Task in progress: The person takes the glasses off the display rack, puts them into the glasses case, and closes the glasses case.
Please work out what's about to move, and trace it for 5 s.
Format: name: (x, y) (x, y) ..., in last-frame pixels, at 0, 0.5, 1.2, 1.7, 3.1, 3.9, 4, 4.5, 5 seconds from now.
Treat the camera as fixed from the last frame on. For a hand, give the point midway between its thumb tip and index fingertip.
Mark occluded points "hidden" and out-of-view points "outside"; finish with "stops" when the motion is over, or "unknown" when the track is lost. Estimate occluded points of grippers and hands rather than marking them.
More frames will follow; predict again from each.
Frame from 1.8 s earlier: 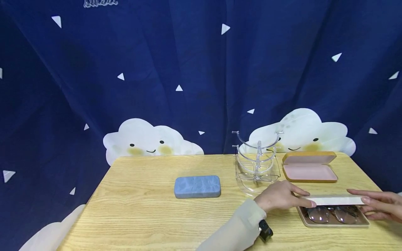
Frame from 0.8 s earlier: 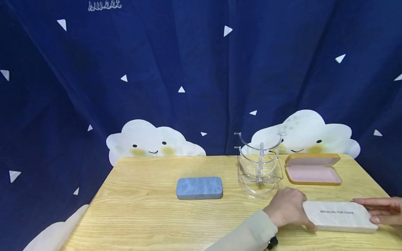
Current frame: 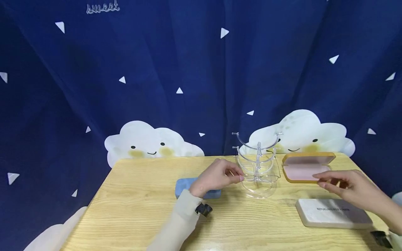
thin metal-framed glasses: (258, 177) (258, 177) (258, 177) (258, 175) (261, 166) (264, 168) (265, 168) (266, 173) (268, 175)
left hand: (245, 179) (236, 167) (239, 172) (239, 170) (234, 162) (234, 160) (235, 161) (236, 162) (237, 164)
right hand: (318, 182) (288, 175) (283, 177) (284, 176) (291, 167) (299, 168) (300, 167) (303, 179) (304, 181)

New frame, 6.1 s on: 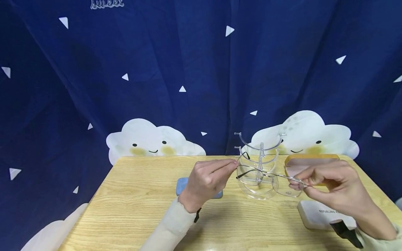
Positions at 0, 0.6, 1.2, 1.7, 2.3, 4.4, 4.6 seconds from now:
thin metal-framed glasses: (271, 178) (269, 178) (265, 179) (265, 175) (266, 175) (321, 166) (322, 168)
left hand: (239, 165) (237, 166) (234, 168) (235, 170) (238, 166) (289, 171) (294, 172)
right hand: (311, 189) (305, 187) (301, 187) (300, 180) (300, 181) (351, 161) (352, 165)

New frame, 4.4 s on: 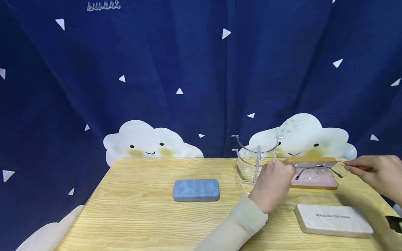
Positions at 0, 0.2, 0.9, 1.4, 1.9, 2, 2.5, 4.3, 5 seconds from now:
thin metal-framed glasses: (318, 169) (319, 171) (315, 174) (312, 174) (312, 177) (312, 176) (310, 177) (311, 181) hidden
left hand: (286, 173) (290, 175) (292, 175) (293, 181) (292, 185) (291, 185) (292, 184) (292, 167) unknown
right hand: (348, 165) (349, 168) (341, 174) (338, 173) (333, 175) (332, 175) (332, 175) (335, 171) unknown

